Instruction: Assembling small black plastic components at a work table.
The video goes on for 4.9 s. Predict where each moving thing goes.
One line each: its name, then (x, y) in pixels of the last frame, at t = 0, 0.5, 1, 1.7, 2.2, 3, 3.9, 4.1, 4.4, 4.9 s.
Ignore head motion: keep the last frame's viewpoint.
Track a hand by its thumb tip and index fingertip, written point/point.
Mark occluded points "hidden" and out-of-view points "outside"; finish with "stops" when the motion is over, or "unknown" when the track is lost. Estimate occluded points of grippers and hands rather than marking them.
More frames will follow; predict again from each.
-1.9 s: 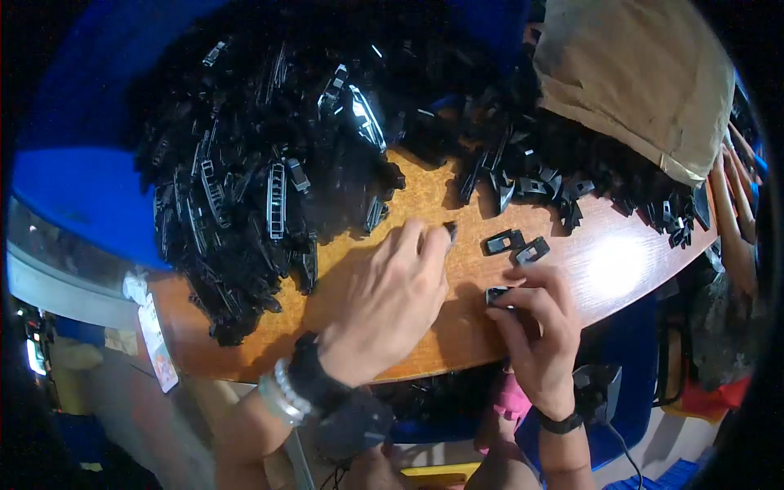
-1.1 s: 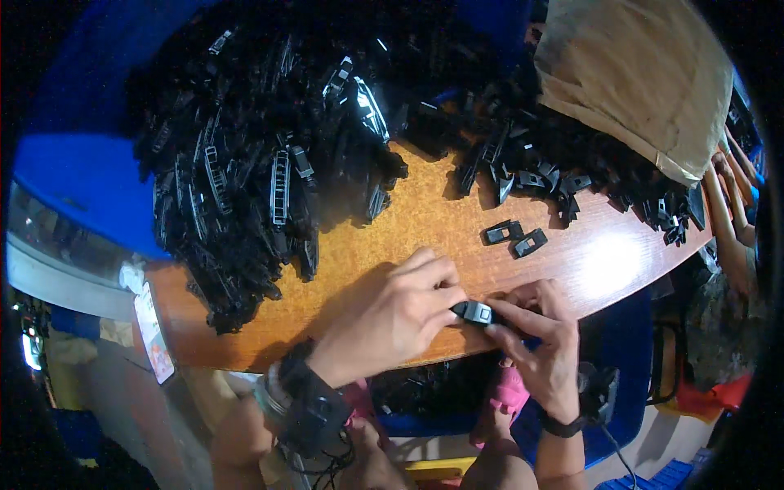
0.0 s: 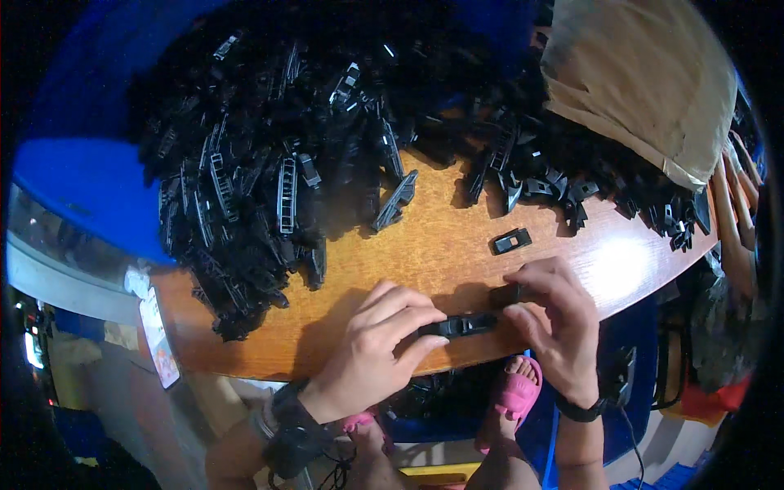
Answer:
small black plastic cap: (507, 295) (483, 327) hidden hidden hidden hidden hidden hidden hidden hidden
long black plastic clip body: (394, 202) (394, 202) (396, 191) (454, 298) (452, 307) hidden hidden hidden hidden hidden
small black plastic cap: (510, 241) (510, 241) (510, 241) (487, 307) (473, 308) hidden hidden hidden hidden hidden
long black plastic clip body: hidden hidden hidden hidden hidden (468, 197) (396, 314) (391, 326) (410, 323) (446, 329)
small black plastic cap: hidden hidden hidden hidden hidden hidden hidden (530, 297) (508, 318) (473, 339)
left hand: (435, 339)/(440, 319) (434, 338)/(442, 318) (391, 230)/(391, 192) (426, 302)/(436, 282) (440, 316)/(447, 299) (464, 241)/(471, 208) (394, 341)/(387, 307) (391, 350)/(383, 305) (394, 340)/(423, 313) (429, 336)/(437, 312)
right hand: (510, 312)/(518, 278) (499, 342)/(494, 311) (493, 320)/(483, 285) (505, 328)/(508, 298) (487, 326)/(481, 297) (507, 227)/(495, 170) (493, 282)/(494, 261) (544, 304)/(532, 273) (518, 327)/(499, 294) (482, 359)/(487, 327)

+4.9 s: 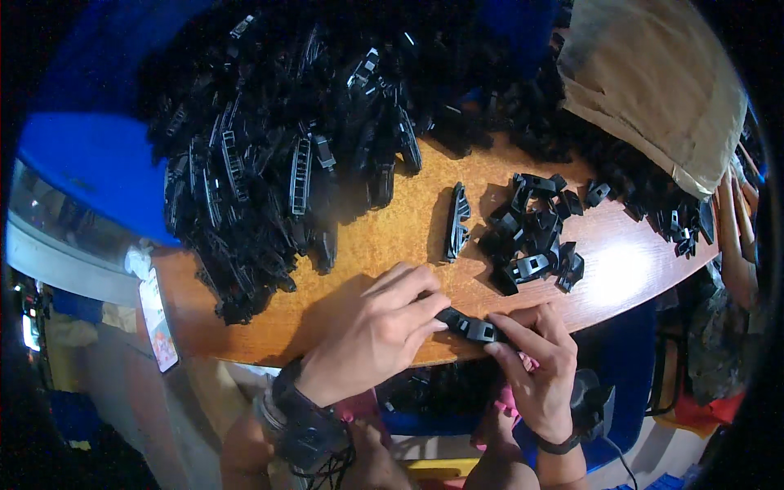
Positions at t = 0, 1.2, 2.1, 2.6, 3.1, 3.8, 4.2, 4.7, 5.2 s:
long black plastic clip body: (456, 222) (460, 210) (429, 326) (433, 363) hidden hidden hidden hidden hidden
small black plastic cap: hidden hidden (469, 332) (456, 362) hidden hidden hidden hidden hidden
long black plastic clip body: hidden hidden hidden hidden (366, 268) (433, 353) (430, 358) hidden hidden
small black plastic cap: hidden hidden hidden hidden (548, 279) (470, 353) (449, 358) hidden hidden
small black plastic cap: hidden hidden hidden hidden hidden hidden hidden (474, 272) (480, 304)
left hand: (438, 325)/(448, 302) (470, 281)/(472, 228) (402, 335)/(405, 308) (417, 367)/(429, 327) (357, 318)/(375, 287) (416, 362)/(422, 340) (423, 369)/(437, 344) (406, 193)/(405, 143) (382, 272)/(406, 232)
right hand: (488, 352)/(495, 319) (490, 341)/(503, 314) (478, 352)/(479, 317) (466, 374)/(465, 344) (544, 297)/(555, 264) (459, 373)/(469, 326) (460, 378)/(454, 345) (489, 296)/(491, 257) (495, 326)/(493, 288)

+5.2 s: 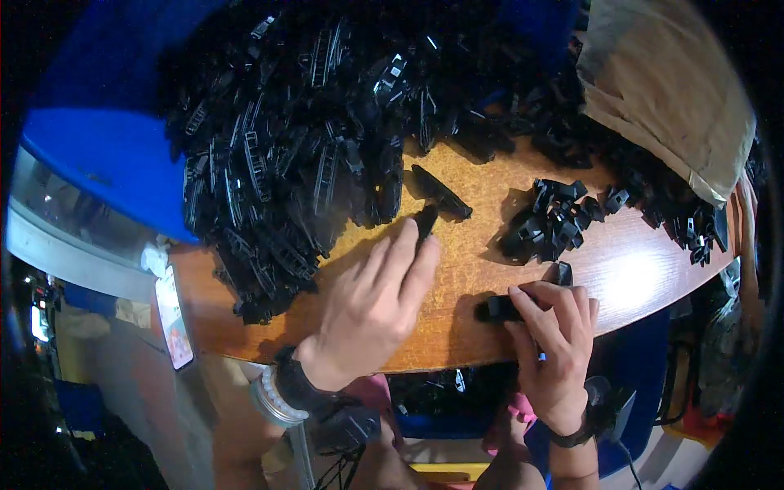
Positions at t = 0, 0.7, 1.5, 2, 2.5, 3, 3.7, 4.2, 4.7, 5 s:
long black plastic clip body: (423, 225) (414, 303) (472, 332) hidden hidden hidden hidden hidden hidden hidden
small black plastic cap: hidden (529, 346) (490, 336) hidden hidden hidden hidden hidden hidden hidden
long black plastic clip body: hidden (408, 262) (408, 262) (417, 247) (467, 330) (469, 330) (462, 333) hidden hidden hidden
small black plastic cap: (500, 309) (487, 302) (487, 302) (482, 304) (510, 324) (527, 317) (485, 339) hidden hidden hidden
long black plastic clip body: (441, 192) (441, 192) (441, 192) (441, 192) (441, 192) (441, 192) (441, 192) (452, 202) (471, 303) (463, 309)
small black plastic cap: hidden (527, 284) (527, 284) (527, 284) (527, 284) (527, 284) (527, 284) (516, 282) (526, 313) (494, 312)
left hand: (404, 275)/(430, 235) (393, 323)/(402, 293) (465, 347)/(475, 321) (396, 254)/(422, 225) (450, 337)/(452, 312) (461, 341)/(478, 291) (441, 340)/(453, 314) (436, 227)/(455, 185) (464, 317)/(471, 280) (450, 320)/(455, 295)
right hand: (514, 331)/(513, 292) (514, 360)/(527, 330) (500, 355)/(500, 325) (480, 334)/(473, 292) (530, 338)/(535, 315) (525, 336)/(539, 301) (494, 358)/(496, 324) (511, 323)/(524, 291) (538, 331)/(542, 302) (512, 330)/(510, 295)

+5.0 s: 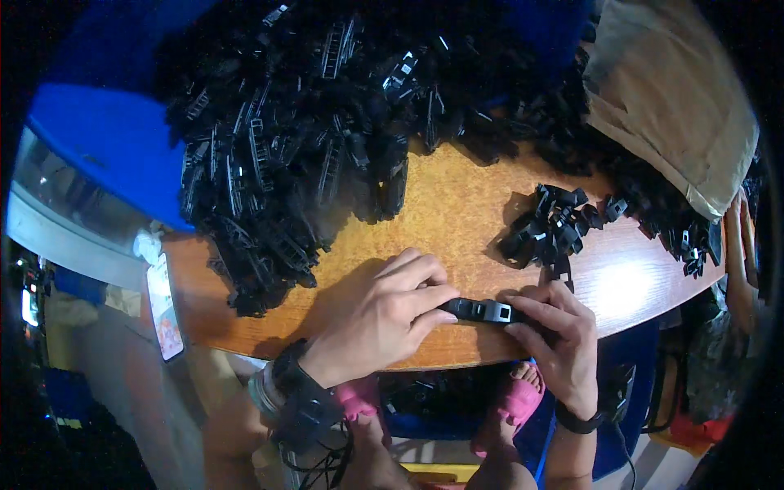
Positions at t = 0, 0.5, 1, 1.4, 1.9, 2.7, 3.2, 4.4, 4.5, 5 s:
long black plastic clip body: hidden hidden (358, 179) (418, 273) (455, 326) (450, 332) hidden hidden hidden hidden
small black plastic cap: (561, 269) (561, 269) (568, 272) (544, 305) (489, 324) (470, 331) hidden hidden hidden hidden
long black plastic clip body: hidden hidden hidden hidden hidden hidden hidden (363, 327) (372, 324) (423, 361)
small black plastic cap: hidden hidden hidden hidden hidden hidden hidden (407, 336) (414, 333) (470, 336)
left hand: (450, 320)/(456, 295) (458, 326)/(467, 302) (351, 205)/(342, 192) (423, 318)/(418, 289) (431, 336)/(439, 313) (440, 339)/(454, 316) (228, 258)/(199, 216) (346, 349)/(338, 321) (359, 347)/(351, 319) (430, 373)/(423, 343)
right hand: (511, 332)/(510, 297) (494, 342)/(494, 307) (569, 284)/(590, 262) (533, 323)/(548, 282) (500, 341)/(500, 309) (494, 343)/(490, 313) (524, 335)/(510, 292) (409, 354)/(399, 322) (419, 353)/(409, 320) (473, 357)/(473, 321)

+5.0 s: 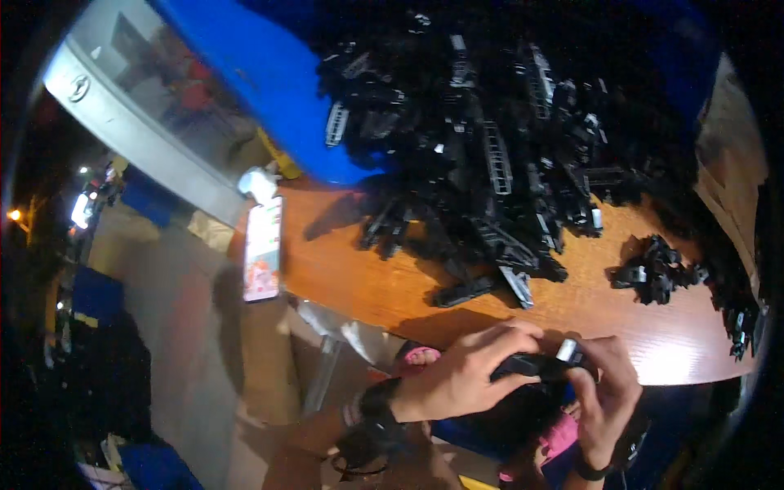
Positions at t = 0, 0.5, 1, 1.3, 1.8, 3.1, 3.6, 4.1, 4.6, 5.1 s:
small black plastic cap: (568, 353) (559, 373) (532, 371) hidden hidden hidden hidden hidden hidden hidden
long black plastic clip body: hidden hidden hidden hidden (537, 296) (527, 355) hidden hidden hidden hidden
long black plastic clip body: hidden hidden hidden hidden hidden hidden (531, 317) (545, 331) (541, 333) (548, 333)
small black plastic cap: (630, 277) (630, 277) (630, 277) (630, 277) (630, 277) (630, 277) (608, 307) (578, 334) (573, 332) (572, 337)
left hand: (526, 378)/(535, 348) (509, 371)/(524, 345) (508, 371)/(528, 351) (508, 379)/(521, 342) (498, 305)/(524, 280) (511, 367)/(534, 344) (526, 356)/(547, 333) (519, 341)/(536, 321) (508, 345)/(535, 323) (520, 351)/(549, 325)
right hand: (565, 373)/(576, 340) (558, 391)/(567, 362) (537, 390)/(544, 360) (547, 402)/(552, 372) (618, 350)/(617, 316) (550, 382)/(556, 353) (605, 322)/(617, 292) (575, 357)/(582, 327) (566, 353)/(576, 326) (562, 360)/(572, 331)

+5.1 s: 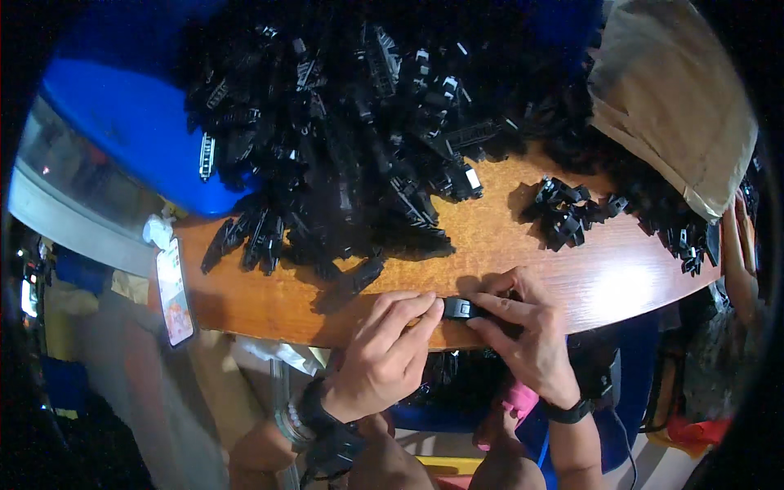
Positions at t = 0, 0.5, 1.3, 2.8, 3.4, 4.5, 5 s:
long black plastic clip body: hidden (420, 244) (447, 279) (440, 372) hidden hidden hidden
small black plastic cap: hidden (569, 221) (524, 303) (471, 366) hidden hidden hidden
long black plastic clip body: hidden hidden (436, 243) (436, 243) (470, 296) (474, 315) hidden
small black plastic cap: hidden hidden (535, 241) (535, 241) (523, 260) (493, 321) hidden
left hand: (421, 332)/(439, 301) (402, 274)/(415, 245) (454, 321)/(471, 310) (451, 352)/(446, 317) (450, 325)/(453, 297) (464, 327)/(478, 305) (359, 319)/(345, 307)
right hand: (473, 329)/(473, 299) (571, 232)/(575, 214) (531, 325)/(538, 292) (483, 379)/(473, 354) (531, 279)/(519, 249) (497, 344)/(504, 309) (570, 247)/(574, 222)

